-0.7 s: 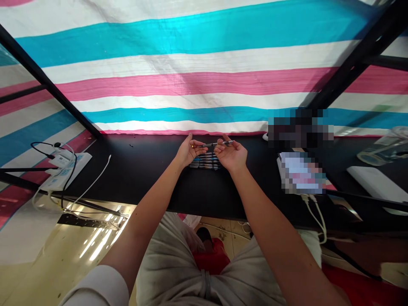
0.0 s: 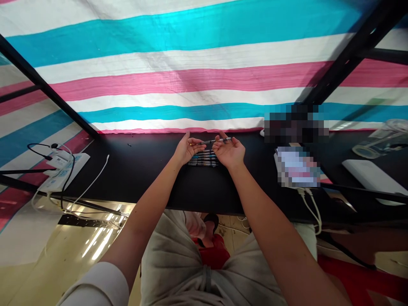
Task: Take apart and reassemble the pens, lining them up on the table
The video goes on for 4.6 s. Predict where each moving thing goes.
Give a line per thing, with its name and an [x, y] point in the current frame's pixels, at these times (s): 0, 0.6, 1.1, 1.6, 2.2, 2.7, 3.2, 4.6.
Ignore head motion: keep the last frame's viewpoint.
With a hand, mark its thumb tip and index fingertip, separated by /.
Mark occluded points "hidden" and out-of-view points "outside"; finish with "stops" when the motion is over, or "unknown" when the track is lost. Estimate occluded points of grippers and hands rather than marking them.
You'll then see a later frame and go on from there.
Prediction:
black and clear pen: [214, 141] [215, 141] [212, 140] [212, 140] [209, 142] [208, 139] [196, 138] [197, 135]
left hand: [189, 130]/[200, 141] [188, 128]/[200, 141] [203, 139]/[201, 140] [202, 140]/[200, 140] [202, 141]/[200, 144] [199, 138]/[197, 137] [187, 141]/[188, 139] [195, 149]/[197, 150]
right hand: [232, 137]/[224, 131] [231, 137]/[225, 134] [226, 135]/[223, 134] [216, 138]/[220, 140] [220, 135]/[222, 141] [224, 137]/[219, 138] [222, 144]/[221, 142] [219, 144]/[217, 146]

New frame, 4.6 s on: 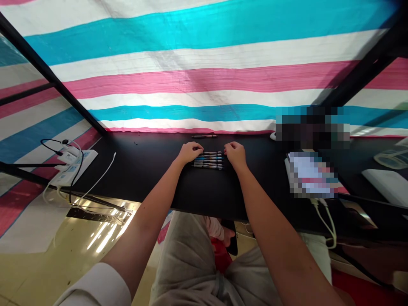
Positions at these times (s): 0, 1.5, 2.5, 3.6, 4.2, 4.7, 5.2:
black and clear pen: [209, 152] [207, 143] [209, 139] [208, 142] stops
left hand: [201, 149]/[203, 150] [201, 132]/[206, 131] [204, 134]/[202, 130] [207, 136]/[204, 138] [208, 138]/[205, 139] [209, 138]/[205, 140] [208, 135]/[202, 139]
right hand: [227, 146]/[224, 148] [214, 147]/[210, 152] [218, 145]/[217, 141] [217, 149]/[216, 148] stops

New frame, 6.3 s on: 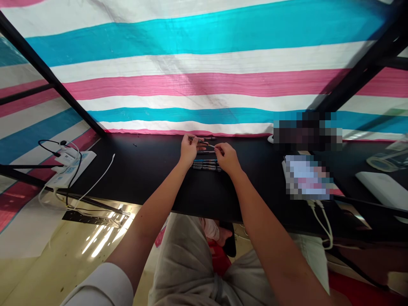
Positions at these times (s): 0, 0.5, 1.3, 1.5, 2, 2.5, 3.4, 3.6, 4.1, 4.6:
left hand: [198, 134]/[195, 138] [201, 136]/[197, 139] [202, 135]/[201, 139] [194, 131]/[194, 137] [196, 131]/[194, 138] [200, 132]/[196, 139] [211, 144]/[207, 139] [207, 140]/[204, 144] [205, 142]/[203, 147] [205, 143]/[204, 147]

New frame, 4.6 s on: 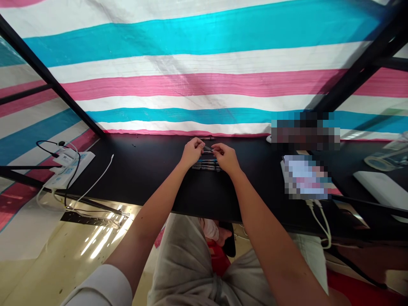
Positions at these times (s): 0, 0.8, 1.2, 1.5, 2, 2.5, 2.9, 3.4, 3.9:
black and clear pen: [206, 147] [206, 148] [207, 148] [210, 145] [220, 142] stops
left hand: [204, 144]/[202, 147] [203, 143]/[203, 146] [205, 144]/[204, 146] [201, 138]/[199, 142] [201, 133]/[206, 143] [191, 130]/[207, 143] stops
right hand: [214, 152]/[211, 149] [210, 153]/[211, 152] [214, 152]/[212, 156] [218, 143]/[218, 142] [238, 136]/[222, 138] [239, 137]/[225, 141] [237, 139]/[226, 140] stops

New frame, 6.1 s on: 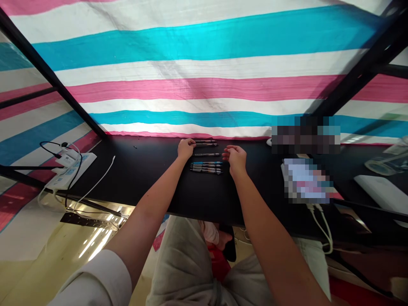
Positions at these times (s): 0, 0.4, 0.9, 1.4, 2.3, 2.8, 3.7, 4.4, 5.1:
black and clear pen: [206, 155] [206, 155] [206, 155] [206, 155] [207, 155] [208, 148] [204, 152] [207, 146] [208, 149]
left hand: [194, 145]/[195, 143] [192, 144]/[193, 143] [197, 144]/[197, 138] [195, 144]/[197, 140] [198, 155]/[198, 154] [201, 145]/[201, 147] [187, 140]/[186, 150] [202, 143]/[199, 141] [200, 141]/[195, 146]
right hand: [228, 150]/[228, 147] [226, 151]/[226, 148] [225, 152]/[223, 149] [224, 153]/[222, 149] [227, 151]/[225, 149] [215, 152]/[212, 147] [209, 154]/[206, 155] [217, 150]/[214, 149] [214, 152]/[215, 148]

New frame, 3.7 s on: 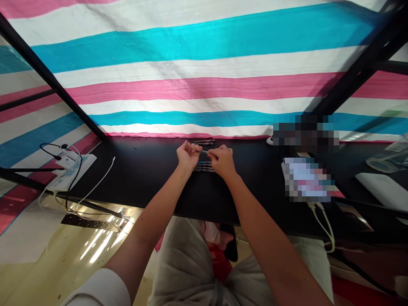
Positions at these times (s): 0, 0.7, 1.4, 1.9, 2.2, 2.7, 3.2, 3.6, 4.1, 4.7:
black and clear pen: [204, 152] [207, 146] [207, 149] [207, 149] [206, 148] [207, 148] [211, 146] [211, 147] [209, 147] [205, 148]
left hand: [187, 140]/[185, 150] [202, 143]/[198, 141] [199, 141]/[195, 146] stops
right hand: [209, 154]/[205, 155] [217, 150]/[214, 149] [214, 152]/[214, 148] [214, 149]/[215, 147] [215, 149]/[214, 148] [215, 148]/[215, 148] [216, 147]/[219, 142] [216, 144]/[216, 144] [216, 144]/[216, 145] [213, 151]/[211, 149]

